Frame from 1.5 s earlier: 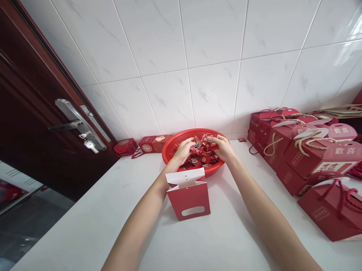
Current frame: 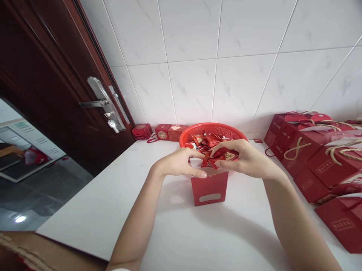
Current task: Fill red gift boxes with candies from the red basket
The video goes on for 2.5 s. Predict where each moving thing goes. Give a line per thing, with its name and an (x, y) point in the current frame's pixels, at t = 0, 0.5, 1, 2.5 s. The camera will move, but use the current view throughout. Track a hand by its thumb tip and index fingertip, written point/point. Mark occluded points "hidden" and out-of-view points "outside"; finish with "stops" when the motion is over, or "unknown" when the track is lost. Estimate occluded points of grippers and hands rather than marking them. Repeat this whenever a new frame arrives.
red paper gift pouch with oval window: (210, 186) (209, 187) (209, 186) (213, 167)
handful of red wrapped candies: (221, 157) (217, 162) (212, 163) (213, 181)
left hand: (207, 176)/(213, 164) (207, 177)/(214, 164) (207, 178)/(213, 165) (203, 142)/(204, 142)
right hand: (217, 163)/(211, 163) (208, 169)/(208, 167) (209, 161)/(210, 166) (226, 143)/(221, 147)

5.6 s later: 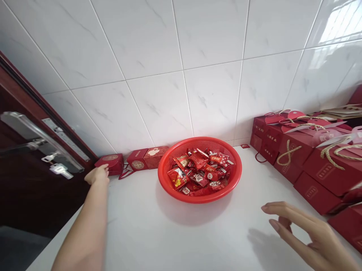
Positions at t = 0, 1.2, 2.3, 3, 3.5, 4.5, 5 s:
small red gift box with cord handles: (110, 164) outside outside (237, 270) (239, 253) (241, 257) (224, 238)
left hand: (109, 163)/(102, 164) outside outside/(239, 247) outside/(222, 254) outside/(212, 245) outside/(242, 232) outside/(215, 231)
right hand: (271, 222)/(265, 213) (247, 256)/(231, 229) (257, 213)/(242, 215) outside (262, 255)/(262, 236) outside/(253, 258) (248, 261)/(233, 227)

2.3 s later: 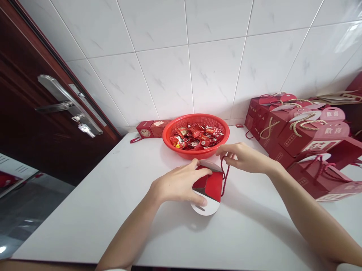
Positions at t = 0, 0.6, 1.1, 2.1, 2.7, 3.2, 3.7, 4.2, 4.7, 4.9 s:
small red gift box with cord handles: (208, 189) (208, 184) (212, 179) (213, 182) (205, 176) (200, 180) (199, 175) stops
handful of red wrapped candies: hidden hidden hidden hidden hidden hidden hidden (195, 134) (199, 129) (204, 124)
left hand: (208, 204)/(212, 176) (211, 197)/(200, 175) (203, 183)/(195, 173) (226, 202)/(216, 170) (215, 187)/(199, 170) (204, 159)/(200, 159) unknown
right hand: (228, 158)/(218, 159) (208, 185)/(217, 191) (225, 180)/(228, 172) (220, 188)/(218, 179) (216, 184)/(211, 169) (219, 148)/(214, 147) (202, 131)/(200, 132) (200, 131)/(200, 134) (201, 128)/(202, 133) (206, 125)/(206, 130)

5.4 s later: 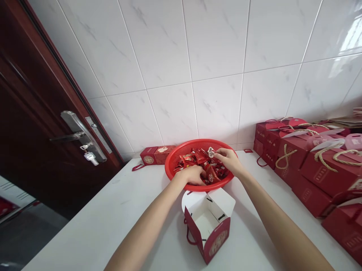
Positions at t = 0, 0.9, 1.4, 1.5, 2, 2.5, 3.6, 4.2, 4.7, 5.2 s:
handful of red wrapped candies: (212, 152) (217, 148) (221, 148) (220, 151) (217, 154) (216, 153) (226, 150) (224, 150) (222, 150) (221, 150)
left hand: (204, 187)/(205, 184) (204, 162)/(198, 164) (202, 157)/(206, 154) (202, 158)/(205, 152) (201, 163)/(203, 150) (206, 157)/(203, 152) (216, 180)/(224, 176) (206, 172)/(209, 166) (204, 151)/(204, 155) (202, 147)/(203, 147)
right hand: (214, 155)/(215, 159) (219, 148)/(220, 149) (221, 145)/(222, 147) (219, 145)/(220, 148) (215, 147)/(215, 151) (211, 150)/(213, 153) (221, 145)/(224, 148) (220, 145)/(221, 148) (217, 146)/(217, 148) (216, 146)/(217, 148)

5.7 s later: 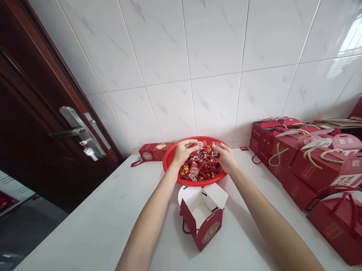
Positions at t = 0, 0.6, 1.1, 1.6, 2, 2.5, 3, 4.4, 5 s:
handful of red wrapped candies: (215, 149) (214, 150) (218, 148) (219, 147) (220, 148) (218, 147) (218, 148) (210, 161) (214, 167)
left hand: (201, 147)/(198, 144) (206, 155)/(206, 146) (201, 169)/(208, 168) (207, 181)/(219, 178) (206, 173)/(212, 175) (200, 152)/(203, 149) (204, 150)/(202, 146) (199, 174)/(195, 162) (201, 170)/(198, 153)
right hand: (211, 144)/(211, 145) (209, 145)/(209, 145) (214, 142)/(217, 145) (215, 143)/(216, 144) (215, 143)/(217, 145) (214, 142)/(217, 145) (213, 143)/(215, 144) (213, 151)/(209, 153) (213, 172)/(208, 167)

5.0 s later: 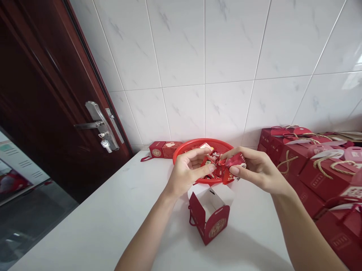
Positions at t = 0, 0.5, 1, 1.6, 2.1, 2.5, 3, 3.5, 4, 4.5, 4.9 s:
handful of red wrapped candies: (229, 165) (230, 161) (227, 160) (228, 158) (228, 159) (229, 157) (229, 158) (220, 179) (211, 188) (209, 210) (208, 217)
left hand: (216, 167)/(213, 151) (214, 164)/(209, 151) (214, 163)/(213, 154) (215, 162)/(214, 154) (216, 161)/(214, 156) (212, 155)/(214, 153) (215, 159)/(212, 150) (203, 190)/(200, 193) (191, 208)/(201, 191) (191, 210)/(200, 188) (191, 212)/(201, 187)
right hand: (229, 168)/(223, 164) (229, 163)/(223, 157) (227, 155)/(224, 156) (229, 153)/(227, 156) (227, 155)/(225, 157) (228, 150)/(227, 153) (227, 148)/(226, 151) (215, 176)/(226, 178) (207, 186)/(219, 187) (208, 184)/(216, 192) (214, 183)/(213, 187)

